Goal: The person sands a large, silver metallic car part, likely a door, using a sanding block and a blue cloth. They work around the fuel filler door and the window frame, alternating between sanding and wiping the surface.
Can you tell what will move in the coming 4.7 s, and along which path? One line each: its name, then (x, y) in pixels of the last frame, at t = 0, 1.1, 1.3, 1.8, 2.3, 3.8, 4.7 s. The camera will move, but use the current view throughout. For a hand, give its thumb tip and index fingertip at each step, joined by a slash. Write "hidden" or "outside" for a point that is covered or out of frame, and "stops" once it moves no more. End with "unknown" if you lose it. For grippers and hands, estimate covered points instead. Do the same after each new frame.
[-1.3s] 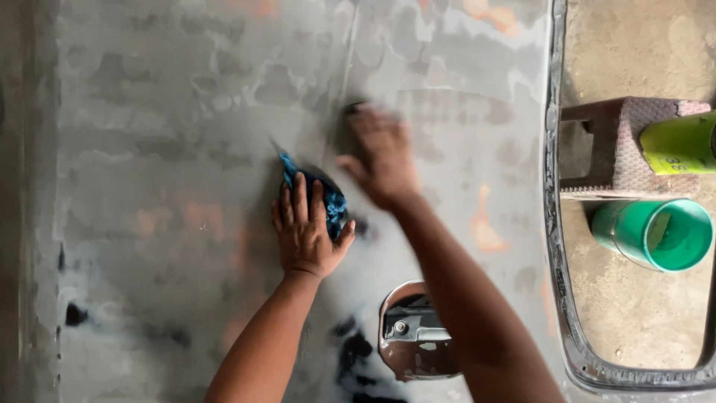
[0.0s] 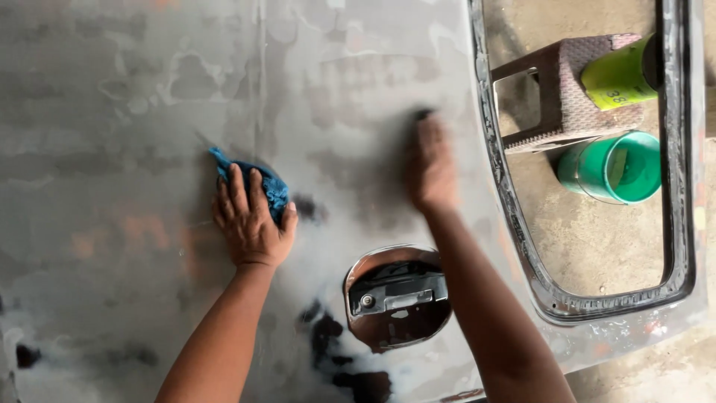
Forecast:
blue cloth: (255, 186) (257, 189) (253, 184) (246, 184) (246, 181) (250, 185) (380, 215)
black sanding block: (425, 123) (300, 171) (382, 70) (255, 108) (253, 126) (410, 185) (494, 244)
left hand: (292, 204)/(256, 172) (292, 205)/(251, 173) (289, 202)/(248, 171) (287, 201)/(245, 169) (290, 201)/(248, 168) (288, 201)/(249, 168) (387, 242)/(392, 212)
right hand: (422, 164)/(422, 131) (333, 171)/(312, 151) (374, 96)/(372, 73) (278, 130)/(255, 114) (287, 145)/(258, 130) (418, 220)/(411, 191) (487, 257)/(494, 238)

